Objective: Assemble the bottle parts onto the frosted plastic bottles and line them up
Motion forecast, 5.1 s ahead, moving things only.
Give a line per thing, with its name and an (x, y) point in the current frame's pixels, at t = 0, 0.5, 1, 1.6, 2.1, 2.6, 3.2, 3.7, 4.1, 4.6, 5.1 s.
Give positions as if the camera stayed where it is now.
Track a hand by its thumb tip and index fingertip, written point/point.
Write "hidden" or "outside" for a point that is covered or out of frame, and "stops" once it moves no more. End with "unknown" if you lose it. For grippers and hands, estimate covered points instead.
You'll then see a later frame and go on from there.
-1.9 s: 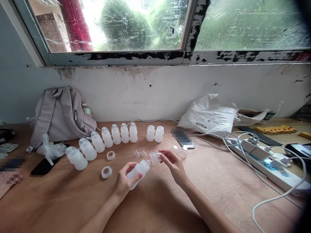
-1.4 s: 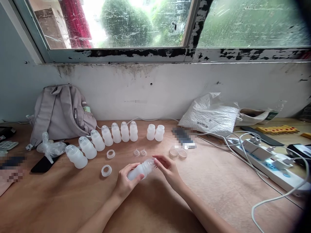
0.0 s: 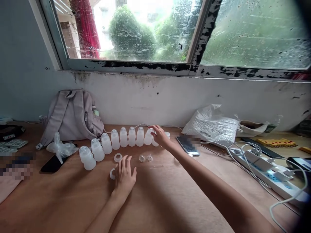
white screw ring: (113, 173) (114, 172) (142, 178) (146, 175) (147, 181) (150, 177) (151, 175) (154, 170) (140, 159) (143, 162) (146, 163)
clear silicone nipple: (149, 158) (149, 158) (150, 159) (149, 175) (147, 181) (148, 173) (150, 173) (152, 168) (143, 160) (143, 166) (142, 162)
frosted plastic bottle: (155, 142) (155, 142) (155, 142) (155, 142) (155, 142) (155, 142) (155, 142) (155, 142) (158, 139) (162, 157) (159, 168)
left hand: (133, 167)/(132, 156) (128, 170)/(128, 161) (143, 181)/(146, 165) (148, 180)/(147, 170) (150, 187)/(150, 175) (146, 170)/(148, 169) (149, 180)/(152, 177) (153, 166)/(152, 164) (137, 158)/(139, 159) (140, 161)/(142, 162) (143, 162)/(143, 162)
right hand: (153, 133)/(147, 128) (152, 133)/(148, 127) (152, 161)/(152, 158) (152, 181)/(148, 176) (155, 176)/(150, 171) (153, 176)/(154, 176) (153, 176)/(156, 176) (155, 168)/(157, 167) (160, 143)/(158, 134) (164, 151)/(165, 148) (157, 174)/(155, 161)

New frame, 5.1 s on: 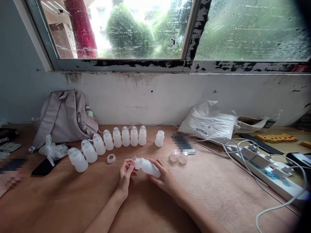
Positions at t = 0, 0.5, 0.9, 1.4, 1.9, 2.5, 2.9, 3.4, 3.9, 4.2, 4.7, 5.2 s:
white screw ring: (138, 163) (139, 166) (141, 165) (141, 167) (138, 168) (137, 166) (131, 175) (137, 157) (151, 165) (154, 165) (154, 170) (152, 165)
clear silicone nipple: (134, 162) (134, 164) (135, 163) (136, 166) (134, 164) (133, 161) (125, 168) (136, 151) (155, 162) (158, 162) hidden hidden
frosted plastic bottle: (150, 168) (150, 170) (154, 169) (153, 171) (150, 173) (147, 174) (141, 185) (140, 172) (143, 174) (143, 174) (144, 177) (143, 171)
clear bottle cap: (173, 159) (173, 159) (173, 159) (173, 159) (173, 159) (173, 159) (173, 159) (174, 156) (165, 157) (159, 162) (159, 167) (157, 163)
left hand: (134, 163)/(135, 163) (136, 164)/(137, 165) (137, 165)/(138, 158) (139, 167)/(136, 157) (139, 167)/(136, 156) (136, 164)/(142, 161) (136, 168)/(139, 172) (141, 168)/(144, 165) (149, 175)/(146, 166) (148, 177)/(148, 167) (149, 181)/(147, 170) (148, 177)/(144, 163)
right hand: (149, 175)/(147, 161) (151, 175)/(149, 166) (153, 174)/(150, 163) (153, 175)/(150, 164) (149, 177)/(148, 171) (147, 177)/(147, 174) (138, 188)/(140, 183) (166, 157)/(165, 151) (171, 153)/(168, 149) (162, 158)/(160, 157) (158, 163)/(160, 168) (157, 160)/(155, 159)

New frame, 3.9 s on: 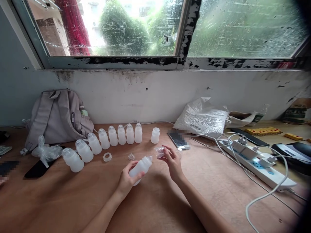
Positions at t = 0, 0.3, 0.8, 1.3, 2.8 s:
white screw ring: (147, 162) (149, 162) (150, 166) (148, 162) (145, 129)
frosted plastic bottle: (138, 171) (139, 171) (139, 173) (139, 168) (145, 135)
clear bottle cap: (160, 153) (154, 158) (154, 163) (151, 159) (146, 125)
white screw ring: (107, 157) (107, 157) (107, 157) (107, 157) (120, 163)
left hand: (144, 172)/(141, 163) (144, 173)/(143, 164) (145, 177)/(143, 166) (143, 173)/(139, 160) (123, 162)/(123, 153)
right hand: (165, 149)/(163, 145) (157, 155)/(155, 153) (153, 159)/(155, 163) (151, 156)/(150, 155) (132, 156)/(132, 152)

